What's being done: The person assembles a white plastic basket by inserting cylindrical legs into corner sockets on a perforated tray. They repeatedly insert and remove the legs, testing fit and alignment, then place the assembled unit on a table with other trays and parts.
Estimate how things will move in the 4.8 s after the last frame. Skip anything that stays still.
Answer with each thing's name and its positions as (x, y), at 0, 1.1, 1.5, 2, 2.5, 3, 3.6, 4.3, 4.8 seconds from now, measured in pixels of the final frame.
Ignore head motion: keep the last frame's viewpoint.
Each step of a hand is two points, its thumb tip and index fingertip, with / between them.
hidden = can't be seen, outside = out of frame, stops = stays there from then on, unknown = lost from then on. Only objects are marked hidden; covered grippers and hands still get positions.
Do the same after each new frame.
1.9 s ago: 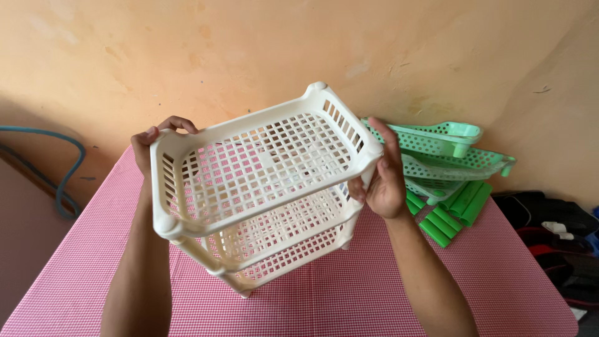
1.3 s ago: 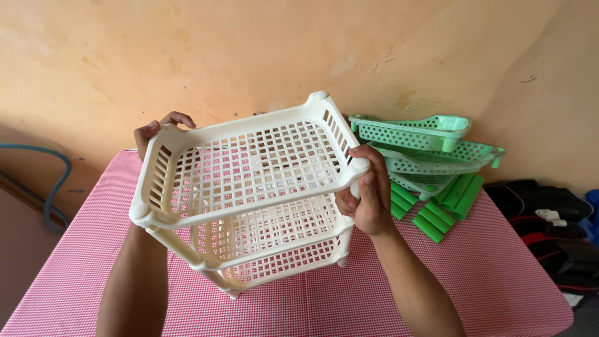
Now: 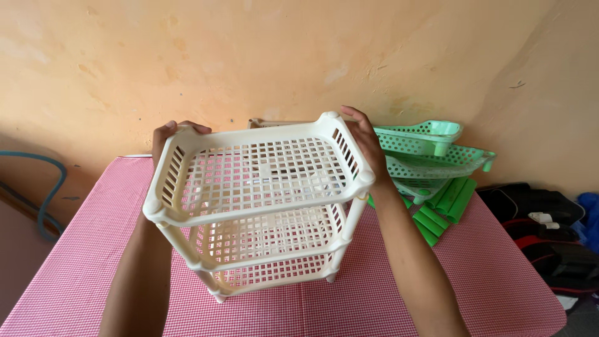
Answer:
white perforated tray: (259, 171) (251, 158) (259, 165) (262, 174) (261, 181) (261, 180) (264, 176) (261, 179) (268, 163)
white two-tier plastic rack: (270, 242) (271, 241) (274, 245) (280, 252) (272, 264) (275, 270) stops
white cylindrical leg: (354, 217) (285, 260) (278, 269) (269, 282) (240, 299) (242, 298) (240, 298) (242, 298) (245, 295)
white cylindrical leg: hidden (346, 188) (351, 197) (350, 217) (343, 242) stops
left hand: (174, 124)/(204, 134) (157, 153)/(173, 142) (168, 138)/(185, 134) (175, 132)/(187, 130) (187, 132)/(193, 126) (187, 133)/(196, 133) (185, 134)/(194, 130) (189, 136)/(194, 129) (182, 135)/(194, 125)
right hand: (349, 125)/(342, 108) (359, 151)/(340, 159) (363, 169)/(344, 176) (367, 193)/(346, 190) (294, 125)/(286, 113) (270, 117)/(262, 107) (298, 166)/(284, 155) (288, 124)/(276, 124) (324, 139)/(303, 139)

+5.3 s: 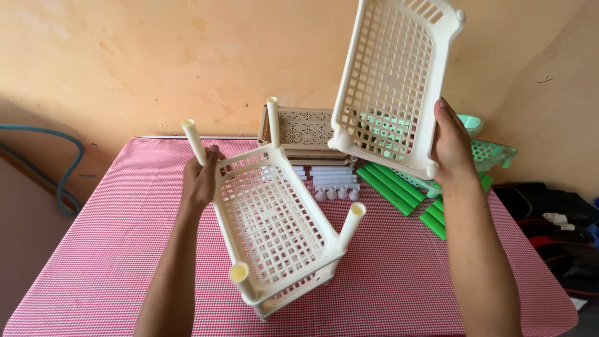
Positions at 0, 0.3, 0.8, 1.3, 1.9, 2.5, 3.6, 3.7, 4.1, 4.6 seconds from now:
white perforated tray: (393, 82) (330, 123) (231, 199) (221, 191) (212, 180) (196, 159) (197, 145) stops
white two-tier plastic rack: (271, 225) (215, 248) (164, 281) (159, 285) (162, 287) (169, 277) (212, 207) (216, 198) (234, 184) (234, 187)
white cylindrical leg: (244, 282) outside (231, 312) hidden hidden hidden (271, 220) (278, 193) (299, 157) (298, 159)
white cylindrical leg: (350, 226) (292, 269) hidden hidden hidden hidden (286, 142) (280, 128) (285, 110) (284, 112)
left hand: (213, 148)/(225, 164) (150, 162)/(167, 174) (87, 199)/(113, 213) (74, 209)/(103, 220) (67, 220)/(93, 226) (71, 213)/(99, 221) (107, 187)/(124, 200) (117, 180)/(132, 197) (151, 178)/(157, 186) (262, 164)/(245, 145)
right hand: (440, 103)/(420, 90) (373, 124)/(360, 123) (257, 182)/(254, 190) (252, 184)/(259, 178) (201, 230)/(226, 219) (223, 185)/(226, 177) (333, 153)/(308, 157) (332, 163)/(308, 157) (293, 152)/(291, 140) (288, 150)/(286, 162)

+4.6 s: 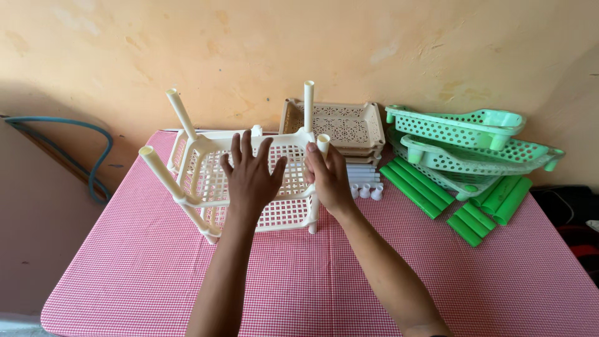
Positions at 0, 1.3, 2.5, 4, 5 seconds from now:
left hand: (284, 160)/(267, 139) (295, 170)/(279, 148) stops
right hand: (312, 147)/(309, 160) (310, 158)/(310, 163) (310, 162)/(313, 172) (314, 144)/(319, 171) (311, 146)/(310, 169)

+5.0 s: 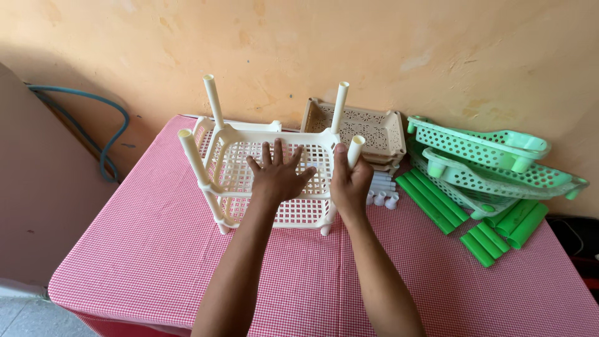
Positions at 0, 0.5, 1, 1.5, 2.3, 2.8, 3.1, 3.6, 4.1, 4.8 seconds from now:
white cylindrical leg: (353, 157) (353, 152) (352, 157) (356, 154) (383, 162) (370, 221) (370, 224) (359, 220) stops
right hand: (340, 149)/(334, 172) (348, 149)/(356, 170) (336, 156)/(335, 170) (351, 151)/(357, 172) (383, 162)/(378, 157) (376, 228)/(373, 221) (373, 229)/(373, 215) (330, 115)/(330, 114) (330, 98)/(340, 123) (331, 97)/(333, 119)

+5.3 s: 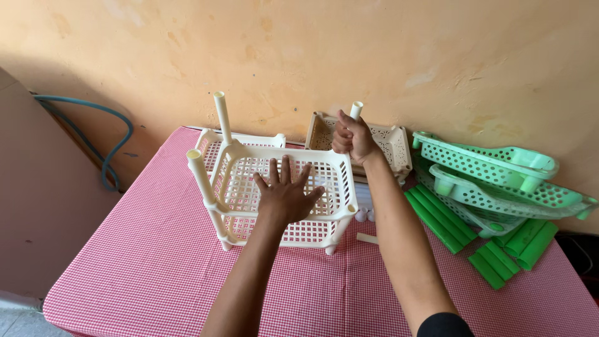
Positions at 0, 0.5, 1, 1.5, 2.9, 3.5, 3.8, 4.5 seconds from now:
right hand: (340, 113)/(356, 134) (335, 115)/(337, 127) (340, 111)/(354, 133) (336, 120)/(339, 140) (343, 103)/(349, 133) (339, 107)/(340, 134) (342, 102)/(346, 133) (346, 103)/(343, 129)

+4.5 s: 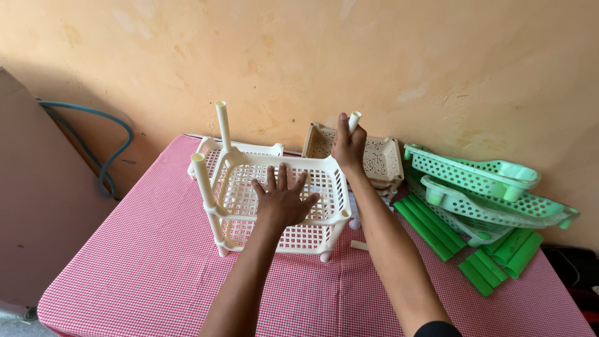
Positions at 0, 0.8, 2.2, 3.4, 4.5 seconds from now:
white cylindrical leg: (352, 128) (346, 130) (364, 249) (382, 247) (382, 247)
left hand: (319, 195)/(305, 171) (318, 196)/(305, 173) (317, 198)/(304, 174) (210, 168)/(205, 165) (205, 176)/(212, 176)
right hand: (344, 115)/(341, 139) (336, 120)/(335, 139) (373, 264)/(370, 256) (335, 215)/(348, 197) (334, 213)/(341, 197)

